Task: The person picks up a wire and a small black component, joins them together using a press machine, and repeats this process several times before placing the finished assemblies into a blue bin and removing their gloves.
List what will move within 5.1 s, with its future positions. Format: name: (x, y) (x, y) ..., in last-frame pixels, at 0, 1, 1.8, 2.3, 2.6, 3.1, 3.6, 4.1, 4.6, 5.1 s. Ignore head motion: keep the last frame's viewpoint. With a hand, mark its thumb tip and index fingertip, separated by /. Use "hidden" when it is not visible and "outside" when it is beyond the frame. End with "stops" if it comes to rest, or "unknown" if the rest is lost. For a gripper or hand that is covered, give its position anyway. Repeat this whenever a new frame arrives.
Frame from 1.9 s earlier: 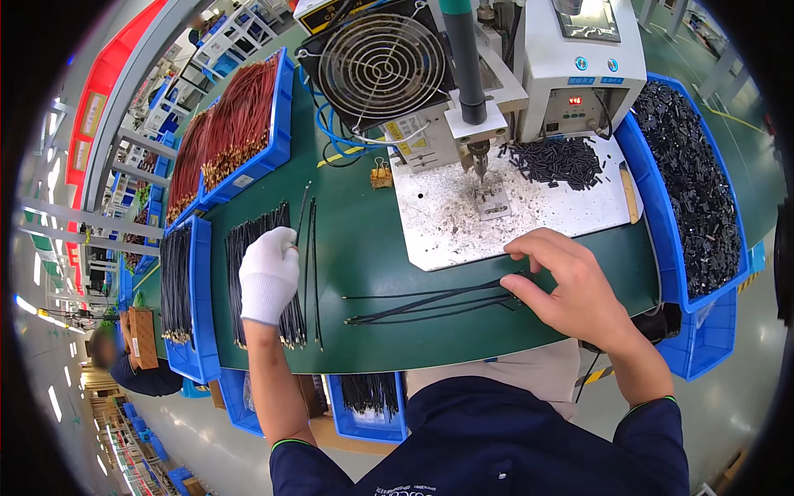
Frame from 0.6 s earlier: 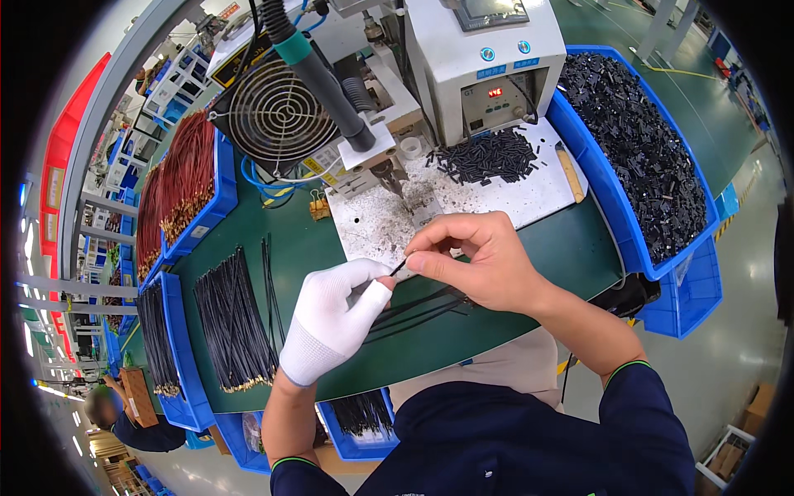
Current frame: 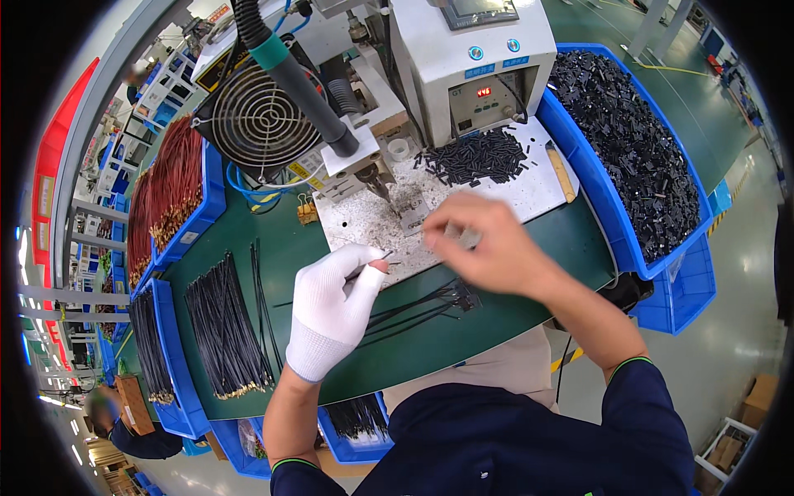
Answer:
black wire with gold terminal: (335, 284) (349, 278) (353, 277) (349, 283) (353, 279) (337, 281) (334, 249) (332, 244) stops
flat black component: hidden hidden hidden hidden (616, 170) (591, 158) (415, 205) (402, 208) stops
left hand: (379, 266)/(377, 263) (394, 261)/(397, 256) (402, 266)/(407, 258) (395, 267)/(394, 254) (398, 264)/(399, 251) (389, 255)/(391, 244) (380, 227)/(380, 222) (378, 222)/(379, 217) (383, 220)/(382, 217) (385, 219)/(383, 217)
right hand: (430, 237)/(428, 231) (431, 249)/(426, 231) (428, 258)/(420, 241) (560, 182)/(558, 169) (619, 174)/(615, 168) (594, 166)/(590, 153) (420, 217)/(415, 202) (409, 216)/(406, 205) stops

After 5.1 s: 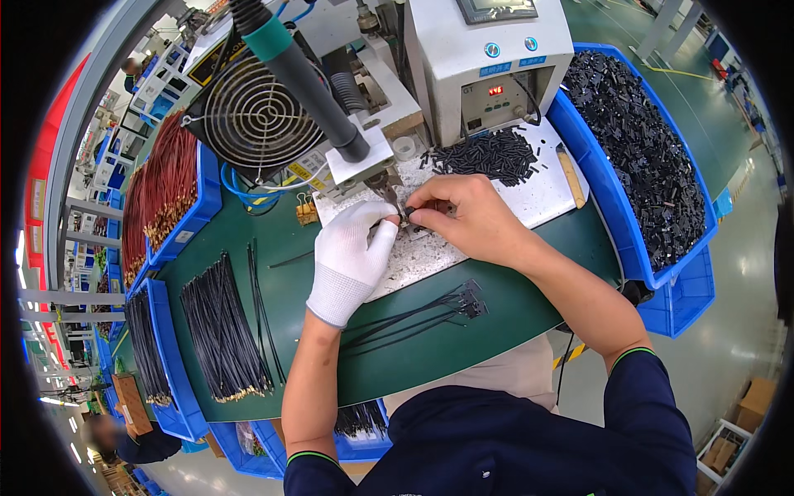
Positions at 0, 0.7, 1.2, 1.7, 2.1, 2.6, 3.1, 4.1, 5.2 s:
black wire with gold terminal: (335, 244) (333, 244) (335, 241) (336, 238) (357, 274) (367, 320) (367, 320) (367, 320) hidden
black wire with gold terminal: (254, 312) (254, 312) (254, 312) (254, 312) (257, 314) (260, 315) (256, 316) (257, 333) (369, 320)
flat black component: (408, 212) (407, 213) (410, 210) (422, 209) (451, 238) (458, 298) (458, 298) hidden hidden
left hand: (389, 222)/(386, 219) (389, 221)/(384, 218) (389, 220)/(386, 217) (403, 214)/(400, 212) (377, 279)/(371, 261) (257, 306)/(252, 304) (245, 303)/(246, 297) (265, 338)/(265, 326) (378, 343)/(377, 339)
right hand: (413, 219)/(409, 206) (413, 219)/(408, 206) (412, 218)/(408, 205) (438, 203)/(434, 195) (464, 240)/(459, 226) (501, 291)/(499, 268) (477, 305)/(472, 281) (486, 286)/(468, 280) (442, 277)/(439, 276)

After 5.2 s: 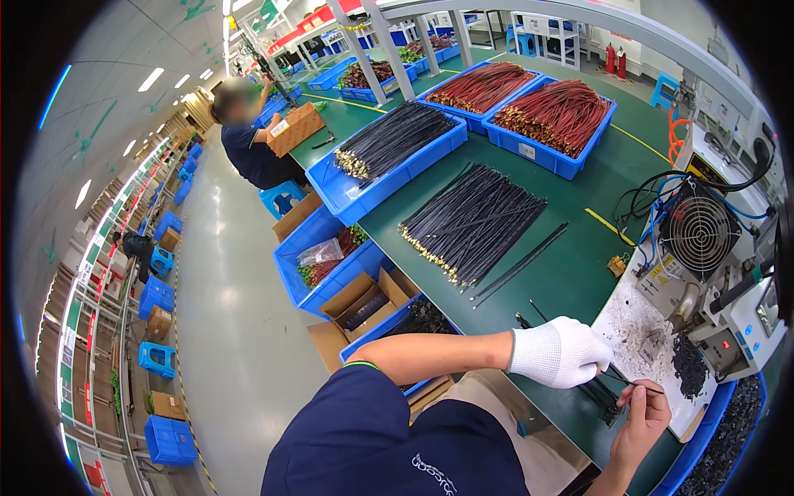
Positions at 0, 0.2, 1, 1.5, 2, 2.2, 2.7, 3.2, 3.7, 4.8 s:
black wire with gold terminal: (593, 357) (594, 358) (594, 357) (574, 365) (580, 366) (568, 364) (566, 357) (582, 356) (578, 355) (578, 326)
left hand: (590, 372)/(588, 370) (590, 372)/(588, 370) (588, 370)/(587, 370) (580, 373)/(583, 368) (586, 372)/(584, 374) (604, 384)/(596, 395) (608, 384)/(606, 383) (623, 380)/(622, 374) (618, 383)/(615, 374) (614, 361)/(612, 357)
right hand: (636, 387)/(633, 385) (637, 388)/(634, 384) (638, 388)/(634, 385) (635, 387)/(635, 384) (629, 389)/(628, 381) (612, 393)/(616, 383) (613, 391)/(616, 389) (626, 393)/(626, 389) (623, 393)/(625, 391) (641, 390)/(643, 391)

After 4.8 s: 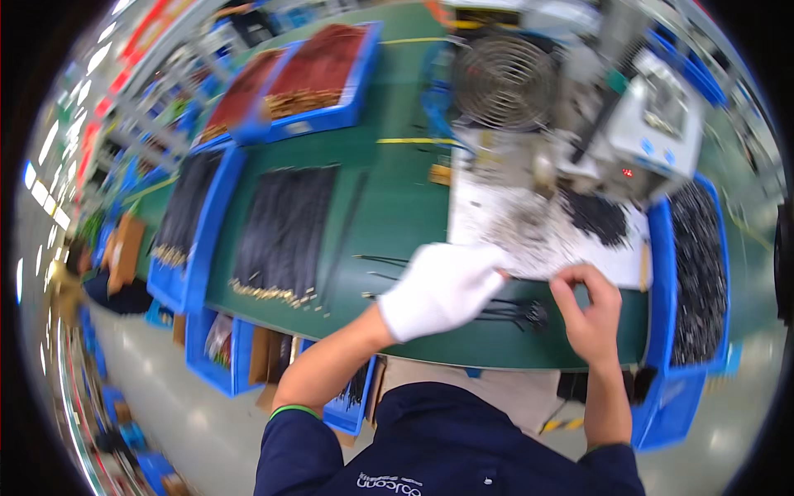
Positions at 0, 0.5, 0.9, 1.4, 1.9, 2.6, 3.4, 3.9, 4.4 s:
black wire with gold terminal: (434, 267) (448, 249) (453, 254) (466, 263) (463, 263) (469, 261) (447, 254) (472, 235) (441, 242)
small black sleeve tube: hidden hidden (592, 235) (541, 267) (535, 267) (524, 266) hidden hidden hidden
left hand: (498, 278)/(495, 273) (505, 255)/(501, 251) (509, 260)/(501, 257) (514, 272)/(511, 265) (511, 273)/(510, 267) (516, 274)/(517, 260) (503, 264)/(507, 259) (523, 243)/(526, 242) (511, 237)/(511, 236)
right hand: (556, 282)/(559, 281) (599, 246)/(602, 248) (591, 240)/(598, 246) (545, 271)/(545, 262) (540, 272)/(540, 263) (531, 271)/(530, 270) (679, 265)/(681, 268) (741, 302)/(741, 301) unknown

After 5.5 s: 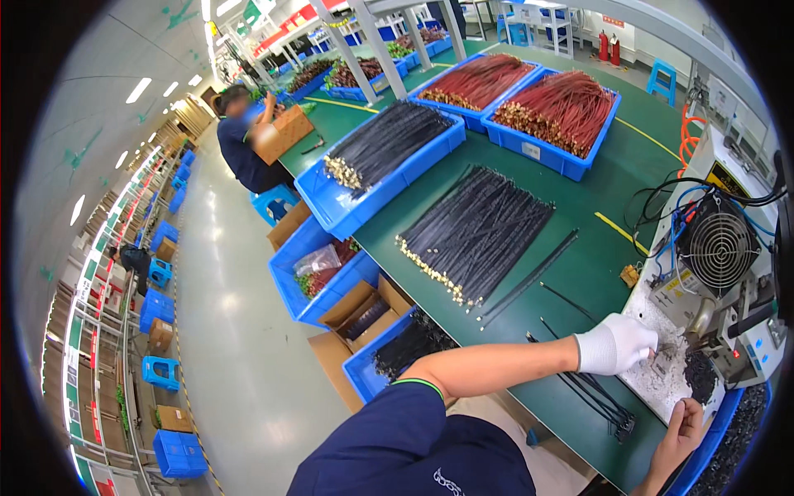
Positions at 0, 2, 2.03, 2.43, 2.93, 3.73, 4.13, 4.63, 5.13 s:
black wire with gold terminal: (595, 322) (601, 307) (602, 306) (604, 313) (618, 310) (627, 321) stops
flat black component: (684, 403) (678, 389) (679, 390) (688, 383) (678, 364) (667, 358) stops
left hand: (645, 357)/(642, 356) (644, 337)/(644, 334) (645, 336)/(646, 333) (651, 333)/(651, 324) (649, 335)/(650, 329) (655, 349)/(656, 342) stops
right hand: (680, 406)/(678, 404) (675, 396)/(677, 390) (675, 396)/(677, 390) (680, 387)/(684, 382) (674, 369)/(679, 363) (665, 365)/(669, 357) stops

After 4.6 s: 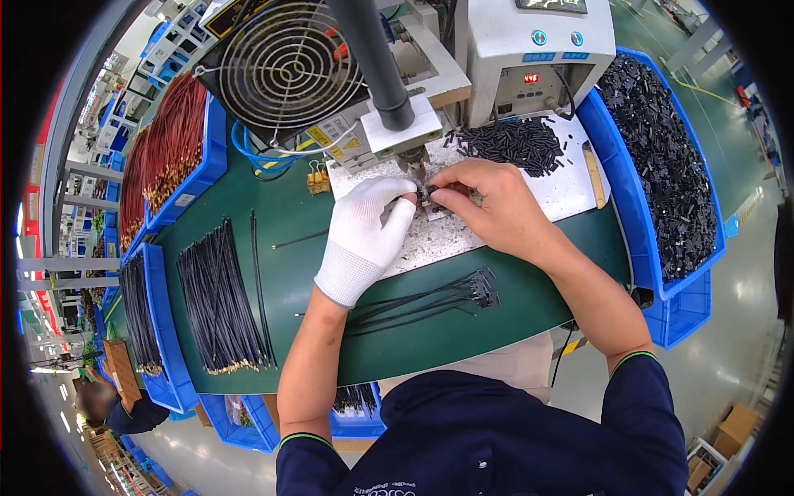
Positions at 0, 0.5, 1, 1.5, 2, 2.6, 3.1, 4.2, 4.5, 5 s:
black wire with gold terminal: (345, 227) (346, 224) (347, 224) (348, 223) (348, 223) (378, 282) (381, 305) hidden hidden hidden
black wire with gold terminal: (257, 289) (257, 289) (257, 289) (257, 289) (257, 289) (257, 289) (257, 284) (370, 282) (375, 274) (359, 263)
flat black component: (431, 191) (430, 190) (430, 190) (429, 189) (429, 190) (468, 255) (479, 281) hidden hidden hidden
left hand: (407, 200)/(401, 190) (409, 199)/(403, 191) (409, 200)/(405, 195) (409, 200)/(405, 196) (409, 200)/(406, 195) (359, 280)/(353, 266) (245, 263)/(245, 255) (421, 274)/(417, 274) (421, 262)/(418, 258) (412, 242)/(409, 231)
right hand: (436, 199)/(434, 187) (435, 195)/(432, 184) (435, 196)/(432, 185) (435, 196)/(431, 184) (435, 196)/(432, 184) (472, 263)/(470, 238) (485, 290)/(487, 259) (435, 276)/(436, 272) (458, 269)/(460, 261) (561, 168)/(560, 168)

